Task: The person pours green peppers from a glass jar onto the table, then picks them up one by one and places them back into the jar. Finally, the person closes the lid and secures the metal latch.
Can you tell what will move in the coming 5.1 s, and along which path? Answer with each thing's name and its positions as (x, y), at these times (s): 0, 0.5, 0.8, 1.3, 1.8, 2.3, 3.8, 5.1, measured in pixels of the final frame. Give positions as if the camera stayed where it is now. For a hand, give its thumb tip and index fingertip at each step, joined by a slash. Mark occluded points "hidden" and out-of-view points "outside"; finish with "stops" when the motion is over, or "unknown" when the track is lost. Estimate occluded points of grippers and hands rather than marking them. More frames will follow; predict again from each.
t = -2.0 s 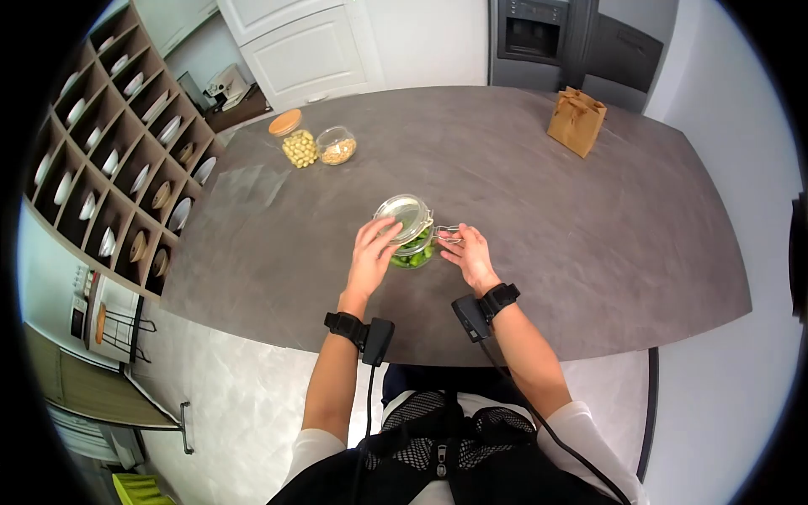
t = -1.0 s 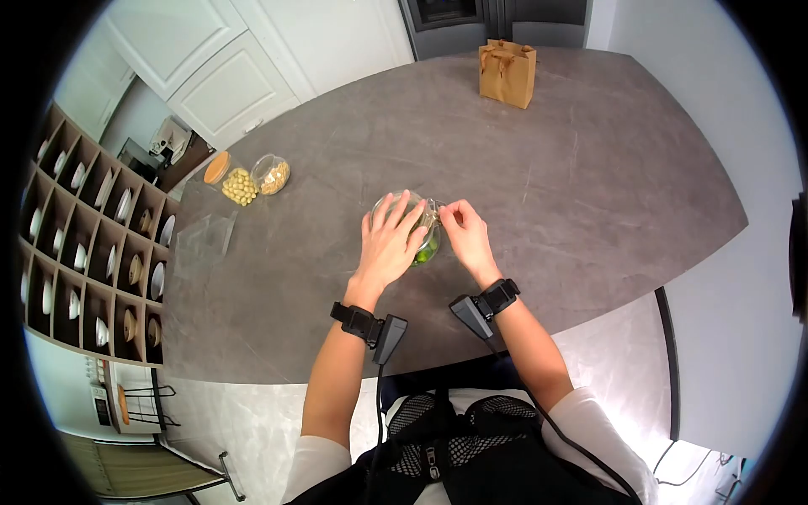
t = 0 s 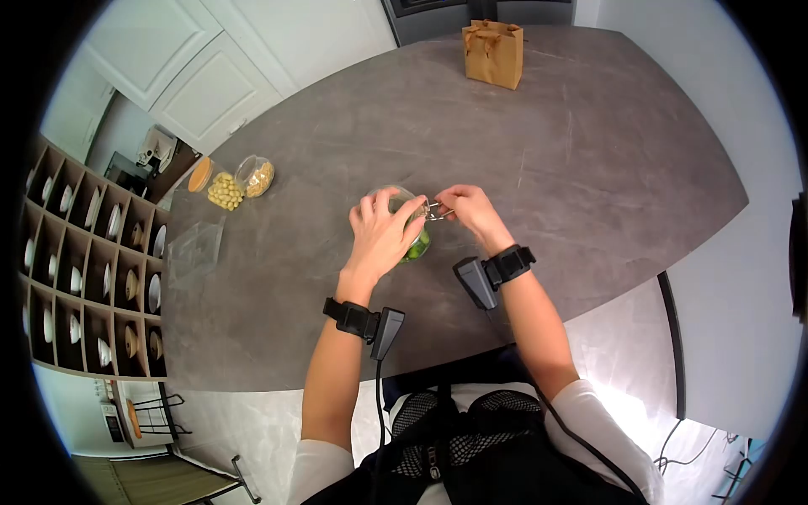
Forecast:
left hand: (420, 222)/(420, 201) (424, 226)/(414, 192) (421, 226)/(413, 193) (420, 227)/(412, 195) (423, 233)/(413, 193) (419, 237)/(413, 198) (426, 233)/(415, 190) (421, 237)/(410, 188)
right hand: (445, 195)/(438, 199) (424, 183)/(431, 214) (431, 180)/(428, 206) (435, 177)/(429, 203) (456, 174)/(452, 202) (424, 191)/(432, 217) (445, 197)/(440, 200) (430, 218)/(434, 230)

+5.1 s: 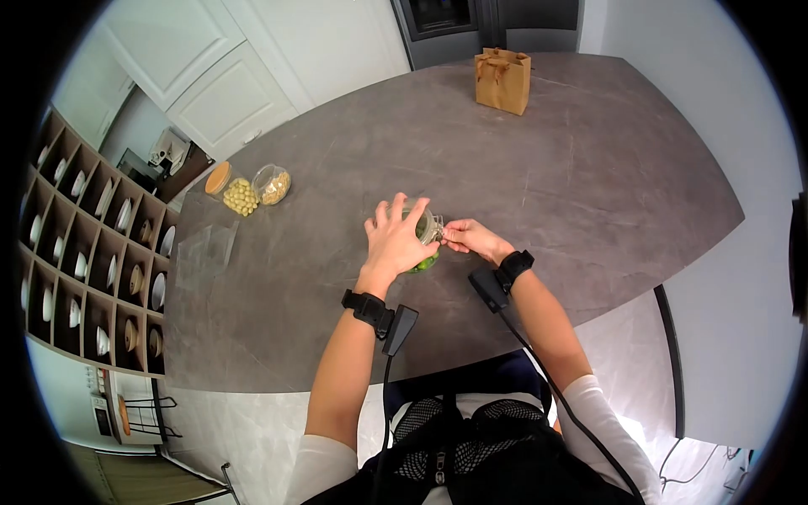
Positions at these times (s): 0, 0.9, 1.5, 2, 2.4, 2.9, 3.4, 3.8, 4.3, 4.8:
left hand: (432, 247)/(424, 201) (321, 289)/(336, 294) (324, 290)/(334, 306) (326, 288)/(336, 305) (332, 286)/(341, 304) (393, 251)/(359, 229) (430, 245)/(410, 198) stops
right hand: (440, 231)/(443, 243) (498, 221)/(494, 220) (477, 232)/(476, 233) (477, 233)/(476, 232) (477, 230)/(476, 230) (470, 225)/(468, 230) (444, 226)/(444, 242) (446, 216)/(449, 236) (440, 217)/(454, 235) (429, 216)/(448, 212)

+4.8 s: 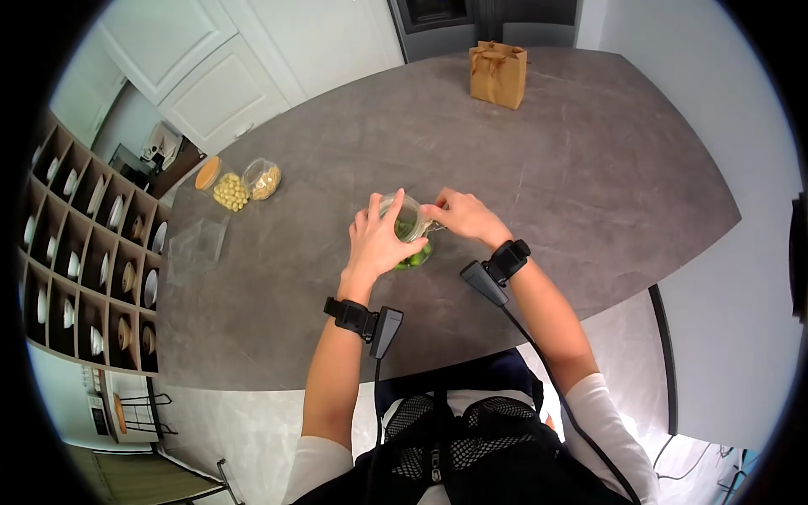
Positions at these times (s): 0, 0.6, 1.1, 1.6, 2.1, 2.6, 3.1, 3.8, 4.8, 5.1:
glass jar with hinged lid and metal latch: (408, 230) (409, 230) (399, 236) (401, 240) (400, 231) (425, 216) (404, 220) (349, 274) (347, 267) (347, 267)
left hand: (422, 244)/(400, 192) (421, 237)/(395, 188) (321, 214)/(329, 199) (303, 236)/(336, 213) (356, 162)/(348, 177) (432, 133)/(379, 141) (377, 127)/(354, 143) (283, 294)/(297, 267) (279, 300)/(292, 294) (280, 301)/(269, 305)
right hand: (420, 212)/(440, 208) (445, 224)/(446, 230) (430, 250)/(428, 213) (408, 248)/(431, 229) (433, 217)/(416, 236) (454, 219)/(413, 228) (438, 216)/(411, 236) (348, 299)/(368, 280) (405, 272)/(418, 247) (442, 275)/(448, 263)

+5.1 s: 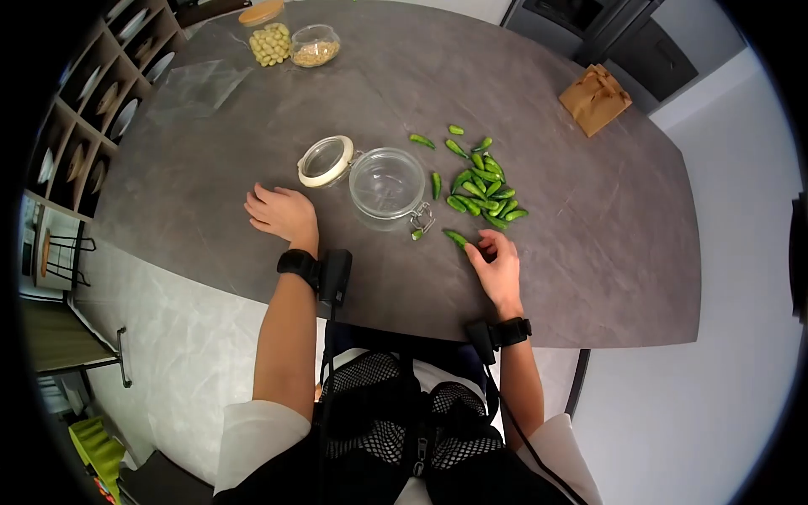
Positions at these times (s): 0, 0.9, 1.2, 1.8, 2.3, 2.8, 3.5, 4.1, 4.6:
green pepper: (456, 237) (447, 188) (404, 173) (373, 215) stops
small green pepper piece: (417, 235) (417, 235) (417, 235) (420, 234) (452, 207) hidden hidden hidden hidden
left hand: (278, 186)/(261, 185) (232, 216)/(246, 227) (240, 206)/(254, 220) (237, 205)/(256, 219) (240, 205)/(258, 220) (240, 204)/(257, 218) (277, 195)/(295, 211) (280, 194)/(297, 210) (283, 200)/(301, 218)
right hand: (474, 244)/(484, 236) (456, 202)/(462, 189) (413, 180)/(422, 165) (425, 234)/(431, 220) (452, 218)/(460, 213) (468, 204)/(478, 195) (505, 223)/(506, 219) (510, 222)/(510, 218) (512, 222)/(515, 219)

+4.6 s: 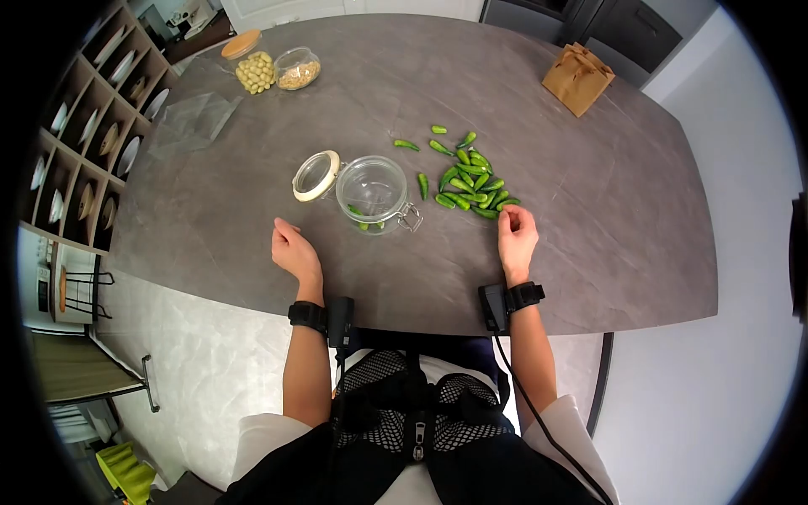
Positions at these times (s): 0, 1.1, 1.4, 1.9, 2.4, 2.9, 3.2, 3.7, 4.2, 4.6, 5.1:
green pepper: (485, 212) (485, 212) (487, 231) (397, 152) hidden hidden hidden hidden hidden hidden hidden
green pepper: (444, 201) (444, 201) hidden hidden hidden (447, 193) (379, 177) hidden hidden hidden hidden
green pepper: (458, 201) (458, 201) (458, 201) (458, 201) (458, 201) (458, 201) (458, 201) (460, 201) (411, 182) (371, 190) (371, 190)
left hand: (277, 219)/(297, 233) (403, 235)/(387, 244) (487, 238)/(489, 216) (403, 161)/(394, 146) (459, 214)/(462, 197) (448, 206)/(444, 189) (392, 175)/(386, 158) (456, 218)/(467, 199) (420, 191)/(413, 173) (440, 225)/(438, 215) (455, 214)/(463, 200)
right hand: (502, 213)/(505, 209) (546, 204)/(544, 206) (543, 215)/(543, 214) (544, 209)/(542, 211) stops

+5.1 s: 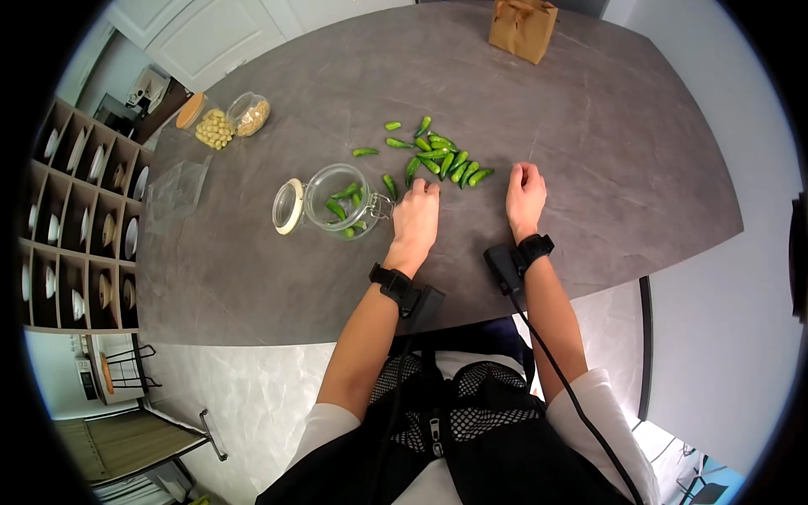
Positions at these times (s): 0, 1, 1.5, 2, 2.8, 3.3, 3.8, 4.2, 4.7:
green pepper: (390, 186) (390, 186) (390, 186) (394, 211) hidden hidden hidden hidden hidden
green pepper: (412, 168) (412, 168) (412, 168) (412, 168) (417, 166) (324, 187) hidden hidden hidden
left hand: (428, 204)/(432, 188) (381, 221)/(377, 227) (396, 204)/(383, 200) (389, 224)/(381, 222) (417, 180)/(408, 172) (328, 188)/(316, 181) (473, 187)/(466, 177) (460, 186)/(456, 173) (375, 177)/(365, 171)

